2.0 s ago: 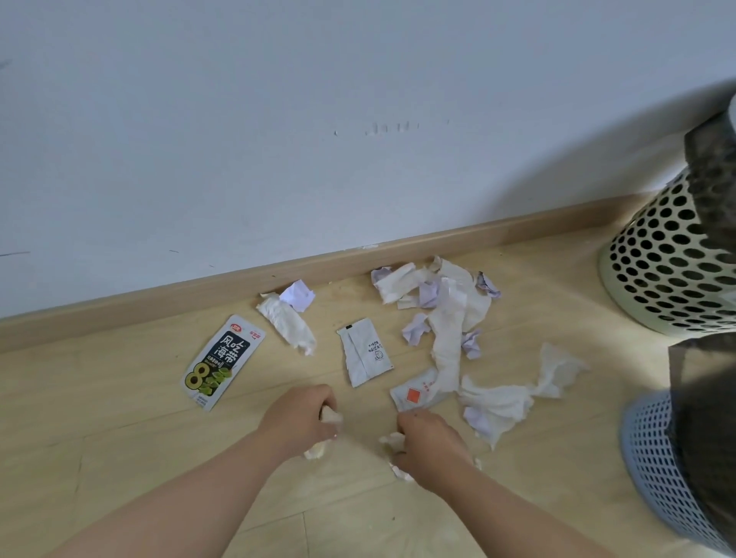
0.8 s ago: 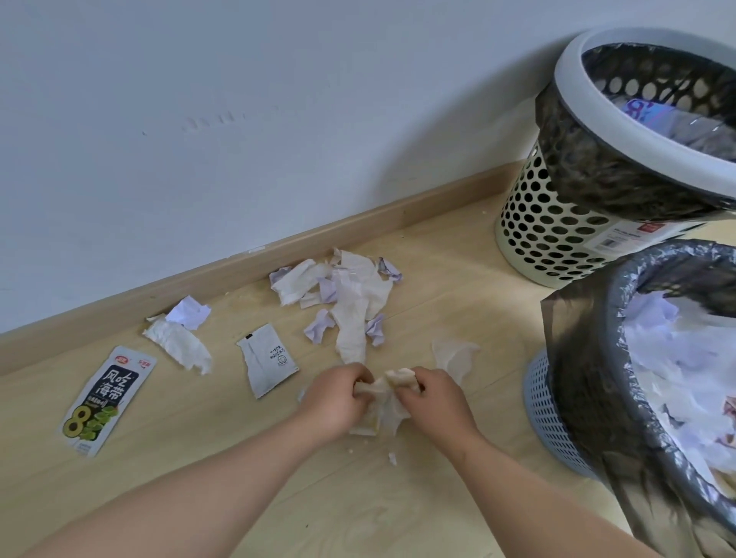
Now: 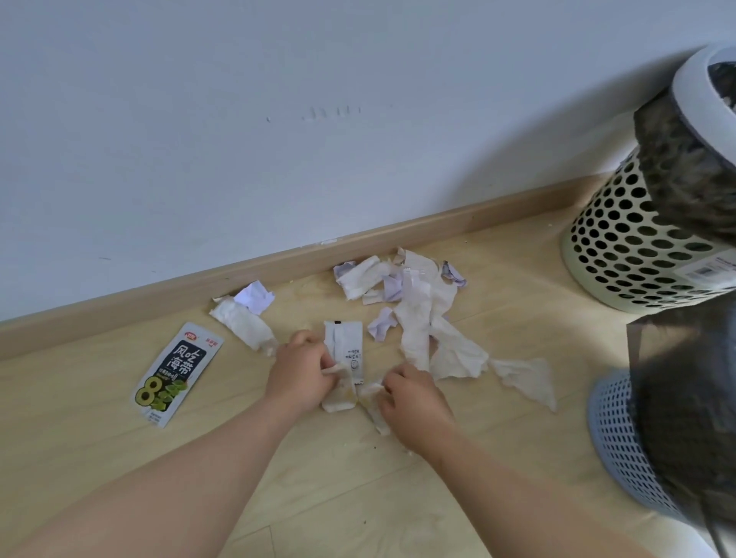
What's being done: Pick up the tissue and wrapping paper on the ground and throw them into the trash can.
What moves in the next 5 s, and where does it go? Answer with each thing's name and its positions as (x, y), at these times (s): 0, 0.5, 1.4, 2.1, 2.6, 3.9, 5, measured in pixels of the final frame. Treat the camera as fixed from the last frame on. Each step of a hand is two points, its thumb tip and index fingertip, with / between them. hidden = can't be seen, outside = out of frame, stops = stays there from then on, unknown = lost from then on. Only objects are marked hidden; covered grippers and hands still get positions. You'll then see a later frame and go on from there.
yellow-stained sachet: (339, 389) (344, 383) (495, 236) outside outside stops
white sachet with black print: (345, 347) (336, 344) (464, 198) outside outside stops
grey sachet with red diamond: hidden hidden (525, 231) outside hidden hidden hidden
small crumpled pale wrapper: (374, 406) (381, 416) (496, 282) hidden hidden hidden hidden
seaweed snack packet: (178, 374) (178, 374) (178, 374) (178, 374) (178, 374) (317, 393) (383, 381)
folded white tissue wad: (244, 324) (244, 324) (244, 324) (244, 324) (244, 324) (244, 324) (321, 406)
flat lilac paper scrap: (254, 298) (254, 298) (254, 298) (254, 298) (254, 298) (254, 298) (346, 365)
left hand: (337, 376)/(333, 369) (334, 364)/(310, 318) (455, 228)/(463, 232) (672, 295)/(696, 293) (581, 265)/(596, 268) (313, 367)/(310, 365) (326, 362)/(334, 372)
right hand: (383, 395)/(386, 396) (402, 457)/(399, 423) (503, 240)/(512, 242) outside (711, 275)/outside (344, 365)/(360, 360) (388, 374)/(378, 365)

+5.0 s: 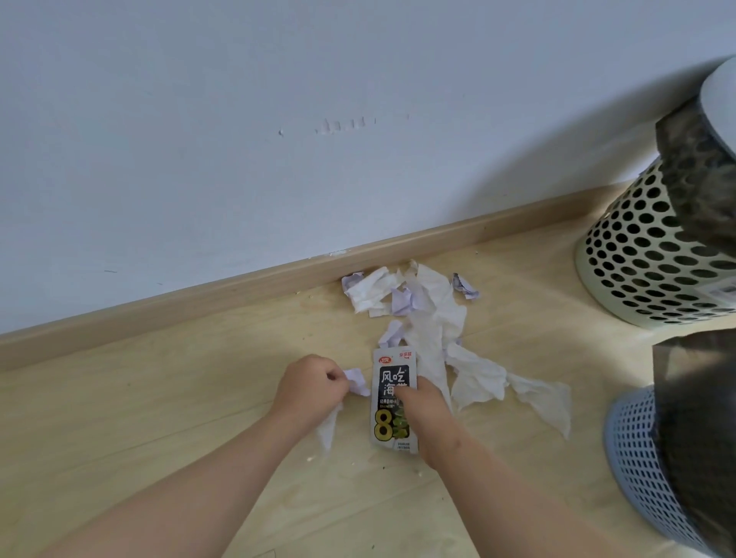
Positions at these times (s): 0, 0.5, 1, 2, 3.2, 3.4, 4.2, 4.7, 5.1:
seaweed snack packet: (394, 399) (407, 415) (383, 449) (480, 435) outside outside outside stops
folded white tissue wad: (329, 423) (367, 398) (351, 460) (444, 422) (683, 364) outside outside hidden hidden
flat lilac paper scrap: (355, 381) (397, 383) (382, 418) (469, 395) outside outside hidden hidden hidden
small lilac paper scrap: hidden hidden (447, 443) hidden outside outside hidden hidden hidden
thin translucent tissue piece: (544, 402) (544, 402) (544, 402) (524, 381) hidden hidden hidden hidden hidden
crumpled white tissue: (476, 376) (476, 376) (476, 376) (476, 376) (476, 376) (476, 376) (476, 376) (483, 393) (489, 406)
left hand: (335, 377)/(342, 387) (399, 382)/(375, 348) (371, 421)/(378, 403) (449, 388)/(448, 370) (682, 242)/outside outside (598, 326)/(613, 323) (411, 343)/(418, 329) (431, 407)/(445, 367)
right hand: (399, 391)/(388, 380) (405, 380)/(388, 380) (441, 439)/(449, 424) (517, 383)/(531, 373) (676, 325)/(708, 335) outside outside (485, 367)/(475, 342) (471, 455)/(457, 409)

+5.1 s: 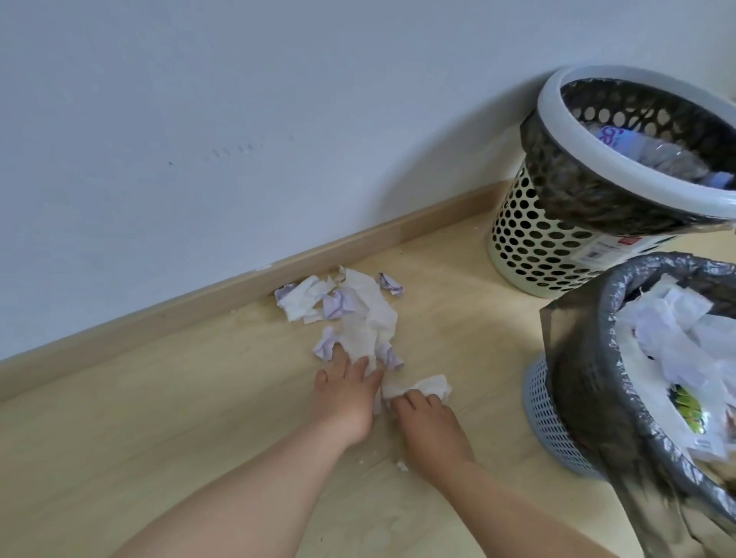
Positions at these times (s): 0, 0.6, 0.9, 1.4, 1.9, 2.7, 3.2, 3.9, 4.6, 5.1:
crumpled white tissue: (423, 389) (422, 390) (356, 416) (383, 410) (444, 367) (515, 292) (636, 276) (634, 359) hidden hidden
long white tissue strip: (360, 343) (343, 371) (338, 361) (357, 396) (388, 365) (517, 302) (632, 313) (641, 381) (692, 395) (692, 395)
crumpled lilac paper scrap: (325, 343) (325, 343) (328, 343) (334, 381) (328, 353) hidden hidden hidden hidden hidden
left hand: (367, 399)/(378, 360) (334, 372)/(325, 368) (322, 367)/(334, 322) (344, 382)/(340, 387) (329, 330)/(333, 347) (478, 297)/(482, 308) (571, 267)/(603, 261) (595, 350)/(652, 350) (537, 318)/(563, 314) (495, 308)/(516, 301)
right hand: (408, 436)/(392, 397) (417, 389)/(422, 389) (365, 412)/(358, 394) (385, 411)/(377, 410) (440, 381)/(435, 382) (487, 273)/(464, 282) (615, 267)/(631, 272) (628, 382)/(652, 364) (636, 350)/(638, 353) (638, 285)/(624, 292)

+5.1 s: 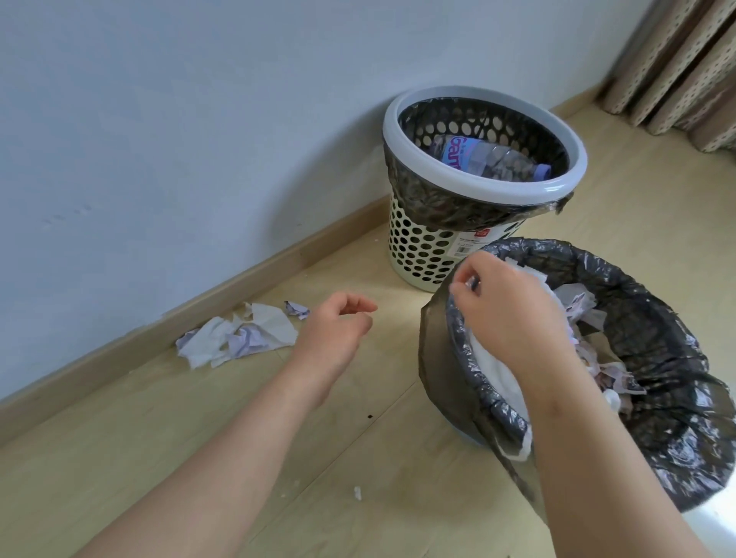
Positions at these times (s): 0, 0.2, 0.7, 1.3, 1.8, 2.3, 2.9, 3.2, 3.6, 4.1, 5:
bunch of white tissue and lilac paper: (236, 336) (236, 336) (236, 336) (236, 336) (246, 341) (239, 389) (210, 413) (199, 404) (219, 406) (243, 422) (559, 264)
clear plastic wrapper piece: hidden hidden hidden (284, 377) (290, 365) (295, 402) (243, 455) (267, 426) (298, 447) (304, 420) (639, 257)
pale lilac paper piece: hidden hidden hidden hidden hidden hidden hidden (300, 492) (300, 492) (301, 459) (591, 266)
left hand: (364, 318)/(376, 308) (310, 344)/(322, 336) (255, 410)/(266, 398) (195, 373)/(199, 354) (213, 367)/(228, 336) (211, 448)/(217, 439) (186, 446)/(183, 451) (179, 418)/(178, 431) (221, 412)/(217, 426) (252, 435)/(239, 451) (559, 250)/(556, 268)
right hand: (462, 275)/(456, 283) (343, 299)/(334, 298) (341, 431)/(327, 401) (268, 380)/(282, 380) (278, 376)/(289, 379) (284, 416)/(290, 411) (259, 451)/(246, 441) (279, 436)/(275, 438) (289, 468)/(287, 422) (310, 437)/(305, 433) (587, 257)/(597, 254)

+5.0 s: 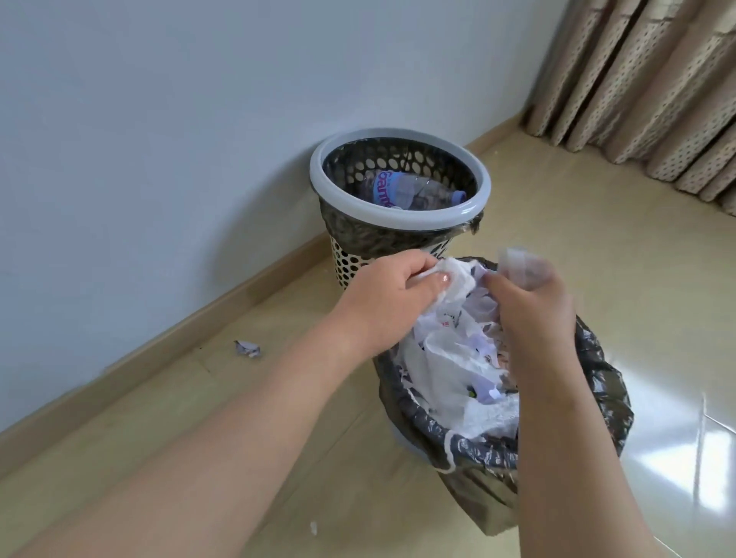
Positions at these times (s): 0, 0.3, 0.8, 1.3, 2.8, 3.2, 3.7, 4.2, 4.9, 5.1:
twisted purple printed scrap: (247, 349) (247, 349) (247, 349) (247, 349) (247, 349) (261, 359) (254, 427) (244, 345) hidden hidden
bunch of white tissue and lilac paper: (452, 282) (450, 325) (451, 338) (453, 359) stops
clear plastic wrapper piece: (523, 268) (511, 290) hidden hidden hidden hidden hidden hidden hidden hidden
pale lilac paper piece: (485, 280) hidden hidden hidden (302, 404) (292, 410) (284, 448) (272, 356) (472, 361) (459, 383)
left hand: (447, 270)/(449, 286) (448, 305)/(450, 308) (422, 340)/(434, 337) (415, 333)/(432, 332) (243, 424)/(247, 397) (246, 369)/(260, 355) (258, 423)/(251, 434) (247, 341)/(245, 341) (412, 358)/(417, 359) (436, 363)/(441, 373)
right hand: (482, 272)/(491, 269) (496, 312)/(502, 297) (468, 299)/(477, 326) (452, 361)/(457, 355) (310, 410)/(305, 400) (296, 417)/(307, 408) (282, 438)/(283, 451) (278, 348)/(267, 345) (491, 361)/(476, 357) (463, 386)/(467, 395)

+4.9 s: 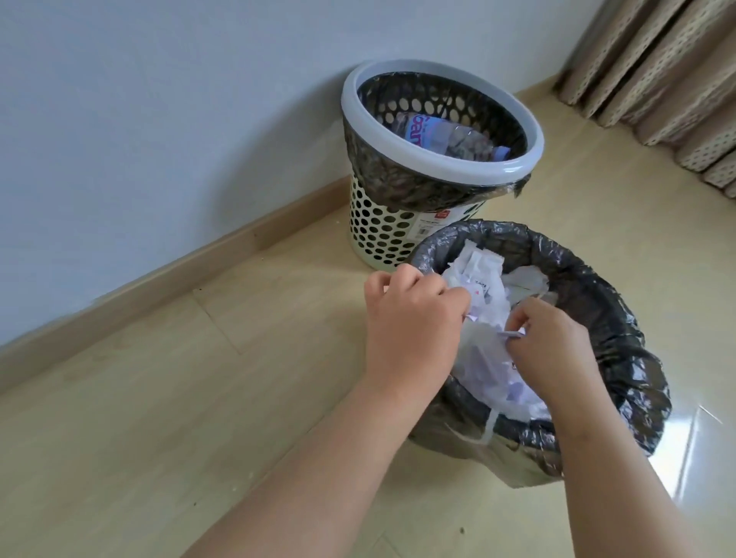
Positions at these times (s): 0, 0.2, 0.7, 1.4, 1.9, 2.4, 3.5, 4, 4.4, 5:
pale lilac paper piece: (506, 335) (488, 356) hidden hidden hidden hidden hidden hidden hidden hidden
left hand: (445, 325)/(453, 327) (470, 333)/(473, 344) (447, 305)/(463, 309) (182, 255)/(194, 247) unknown
right hand: (525, 337)/(510, 331) (490, 359)/(494, 369) (518, 328)/(492, 320) (273, 259)/(260, 259) unknown

